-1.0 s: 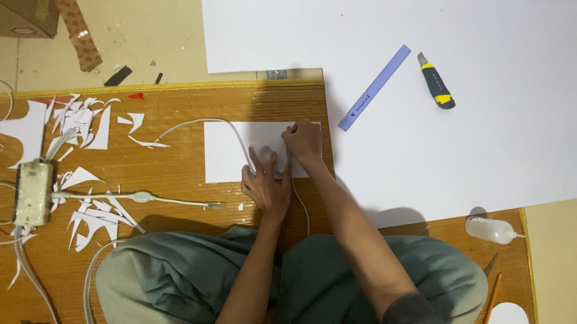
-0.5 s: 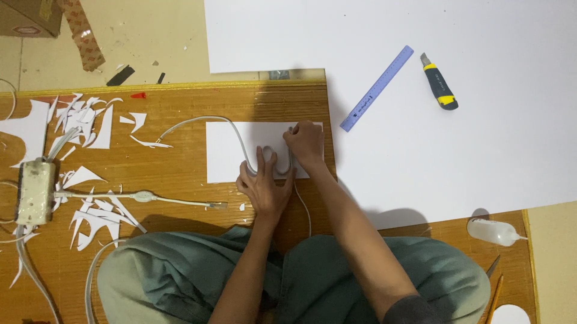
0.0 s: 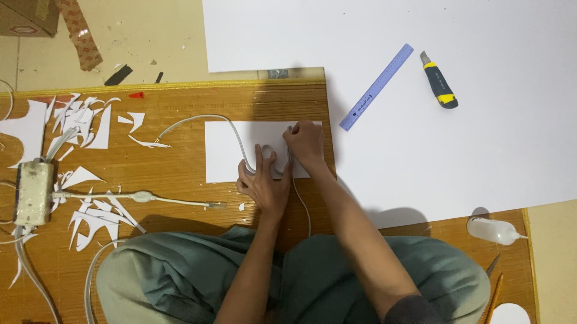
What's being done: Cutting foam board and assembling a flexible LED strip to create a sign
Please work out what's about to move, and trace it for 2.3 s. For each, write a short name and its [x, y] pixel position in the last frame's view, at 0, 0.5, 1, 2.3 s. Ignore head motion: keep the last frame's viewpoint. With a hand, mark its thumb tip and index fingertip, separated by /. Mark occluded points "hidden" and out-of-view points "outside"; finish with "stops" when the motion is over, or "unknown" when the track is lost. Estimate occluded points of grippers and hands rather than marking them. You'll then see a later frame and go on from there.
right hand: [292, 134]/[293, 139] [298, 139]/[296, 143] [304, 204]/[310, 202] [309, 150]/[310, 145]

